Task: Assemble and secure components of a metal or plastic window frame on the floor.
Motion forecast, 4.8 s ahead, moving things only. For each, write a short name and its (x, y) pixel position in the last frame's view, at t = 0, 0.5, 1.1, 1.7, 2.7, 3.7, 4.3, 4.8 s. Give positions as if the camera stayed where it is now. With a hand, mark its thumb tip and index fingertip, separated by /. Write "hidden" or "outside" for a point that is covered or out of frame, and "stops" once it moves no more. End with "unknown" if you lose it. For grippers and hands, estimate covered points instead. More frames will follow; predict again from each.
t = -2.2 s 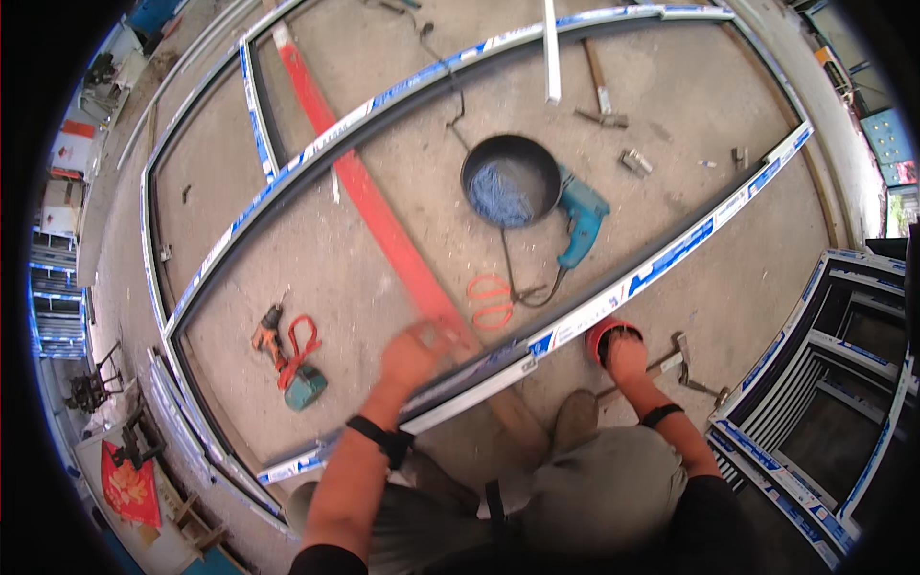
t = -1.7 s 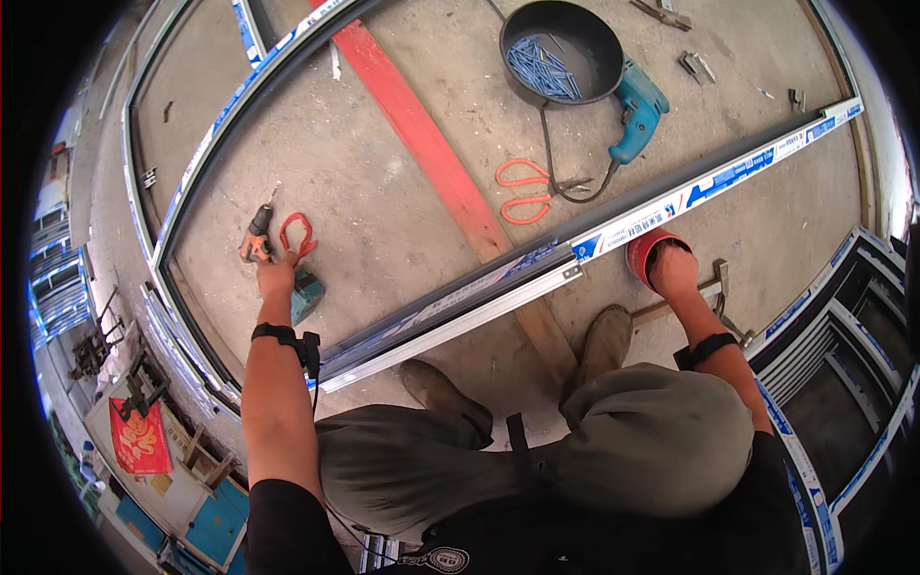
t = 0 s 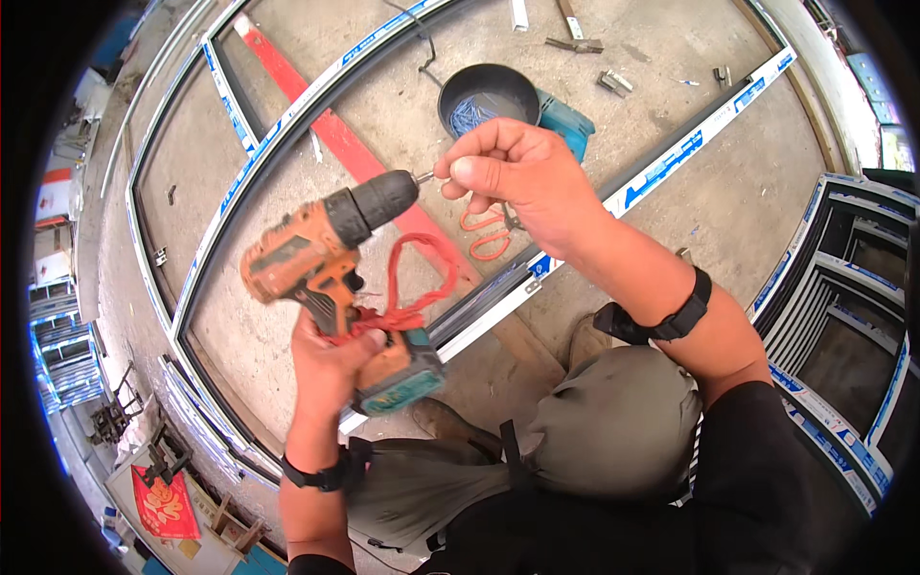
orange cordless drill: (333, 280) (375, 336) (399, 330) (411, 328) (475, 322) (660, 278) (648, 351) (621, 369)
short aluminum profile: (482, 309) (482, 309) (482, 309) (482, 309) (482, 309) (500, 289) (479, 311) (471, 314)
small screw: (437, 172) (500, 153) (527, 142) (524, 134) (497, 114) (553, 165) (563, 256) (561, 284)
left hand: (383, 336)/(355, 293) (431, 371)/(390, 337) (451, 365)/(409, 334) (462, 359)/(423, 325) (536, 349)/(524, 314) (511, 281)/(492, 245) (526, 285)/(507, 260) (522, 286)/(502, 259)
right hand: (464, 164)/(456, 158) (519, 131)/(508, 123) (556, 132)/(538, 119) (548, 119)/(528, 124) (535, 259)/(517, 190) (657, 311)/(655, 275) (651, 369)/(652, 318) (630, 390)/(629, 337)

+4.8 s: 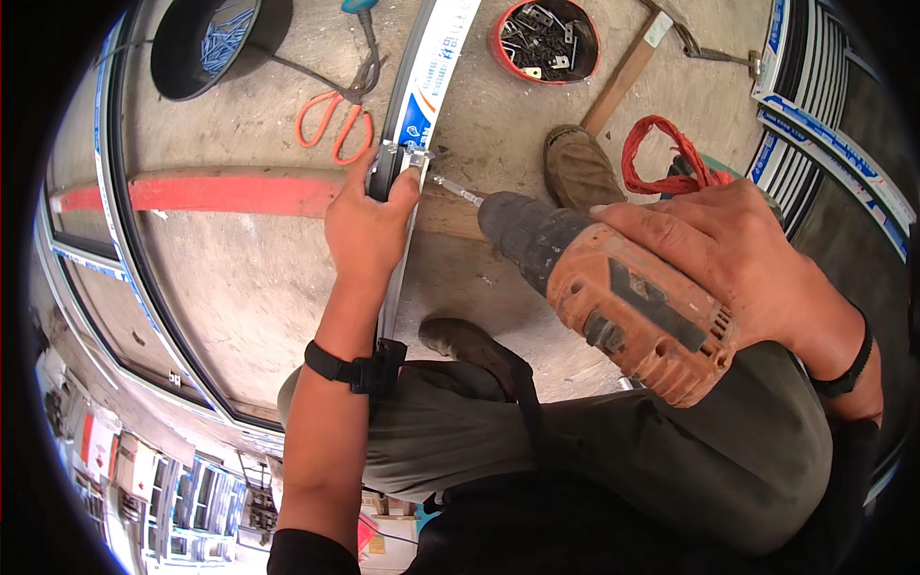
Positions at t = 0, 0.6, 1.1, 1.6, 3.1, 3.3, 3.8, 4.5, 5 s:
orange cordless drill: (625, 280) (595, 278) (585, 262) (579, 257) (559, 254) (554, 253) (550, 250) (520, 280) (522, 298)
short aluminum profile: (398, 237) (399, 237) (400, 236) hidden (415, 171) (417, 168) (421, 165) (408, 174) (403, 180)
right hand: (656, 301)/(618, 206) (625, 304)/(582, 199) (621, 295)/(580, 193) (613, 289)/(574, 188) (590, 295)/(542, 189) (587, 288)/(531, 186) (580, 291)/(524, 188) (560, 296)/(539, 216) (569, 321)/(542, 215)

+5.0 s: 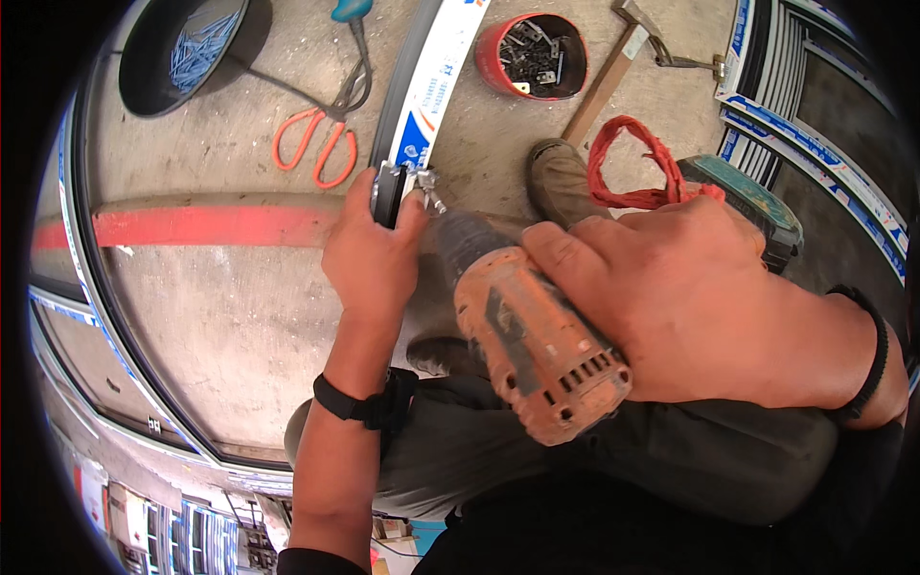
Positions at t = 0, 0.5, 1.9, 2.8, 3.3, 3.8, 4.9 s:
orange cordless drill: (553, 316) (567, 303) (552, 299) (594, 272) (608, 59) (590, 38) (606, 28)
short aluminum profile: (391, 201) (400, 195) (396, 194) (386, 197) (403, 200) (403, 205) (385, 358)
metal corner bracket: (423, 180) (430, 178) (426, 176) (416, 179) (421, 182) (420, 184) (412, 328)
left hand: (419, 197)/(376, 177) (423, 192)/(379, 171) (423, 195)/(375, 174) (417, 195)/(366, 172) (448, 187)/(383, 156) (441, 180)/(381, 162) (431, 333)/(340, 302)
right hand: (598, 333)/(568, 236) (590, 339)/(563, 237) (585, 311)/(562, 245) (631, 278)/(594, 210) (625, 104)/(626, 21) (606, 57)/(603, 2) (513, 305)/(364, 188)

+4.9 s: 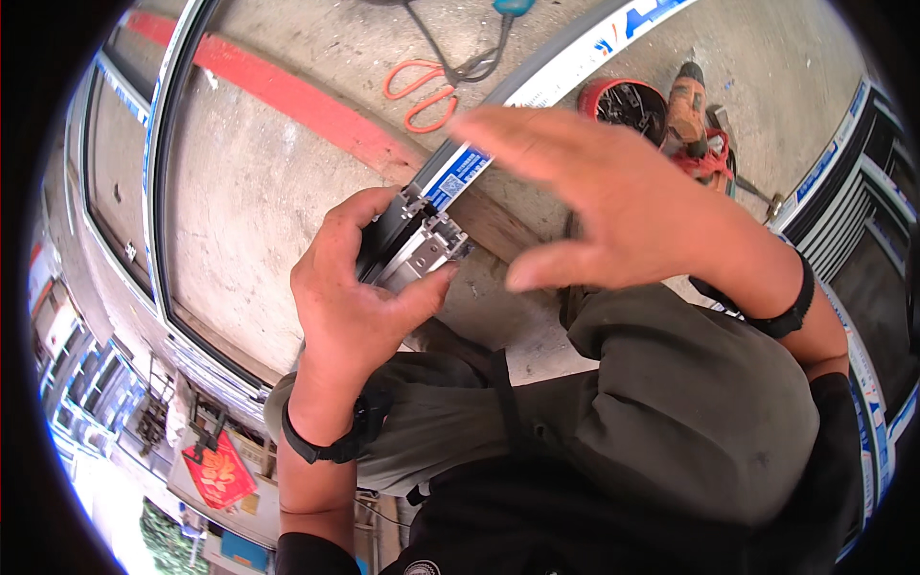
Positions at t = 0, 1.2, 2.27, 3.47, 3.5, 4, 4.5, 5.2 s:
short aluminum profile: (400, 262) (403, 297) (414, 259) (389, 273) (391, 273) (385, 277) (381, 286) (390, 276)
metal corner bracket: (436, 250) (445, 297) (454, 254) (464, 258) (468, 258) (459, 256) (455, 276) (482, 242)
left hand: (446, 265)/(395, 197) (459, 312)/(402, 256) (454, 277)/(402, 203) (420, 310)/(364, 204) (421, 311)/(363, 206) (425, 311)/(373, 224) (425, 333)/(370, 231) (425, 300)/(393, 228)
right hand: (528, 265)/(477, 118) (459, 324)/(417, 228) (488, 256)/(413, 186) (477, 228)/(530, 218) (478, 230)/(531, 219) (483, 278)/(517, 201) (485, 287)/(521, 217) (499, 262)/(465, 181)

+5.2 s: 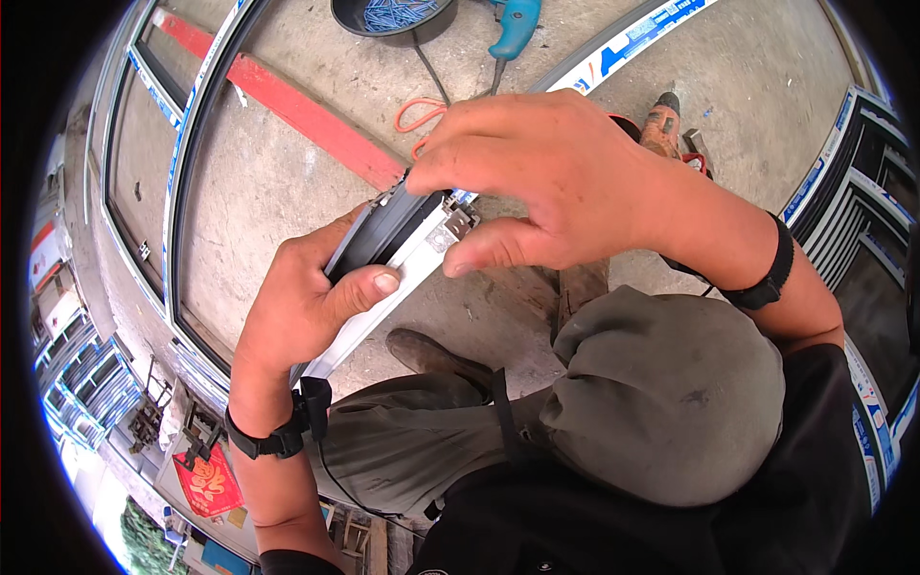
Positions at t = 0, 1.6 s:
short aluminum profile: (385, 266) (360, 288)
metal corner bracket: (453, 227) (406, 269)
left hand: (411, 281)/(392, 232) (402, 321)/(362, 242)
right hand: (467, 245)/(440, 180) (440, 289)/(453, 228)

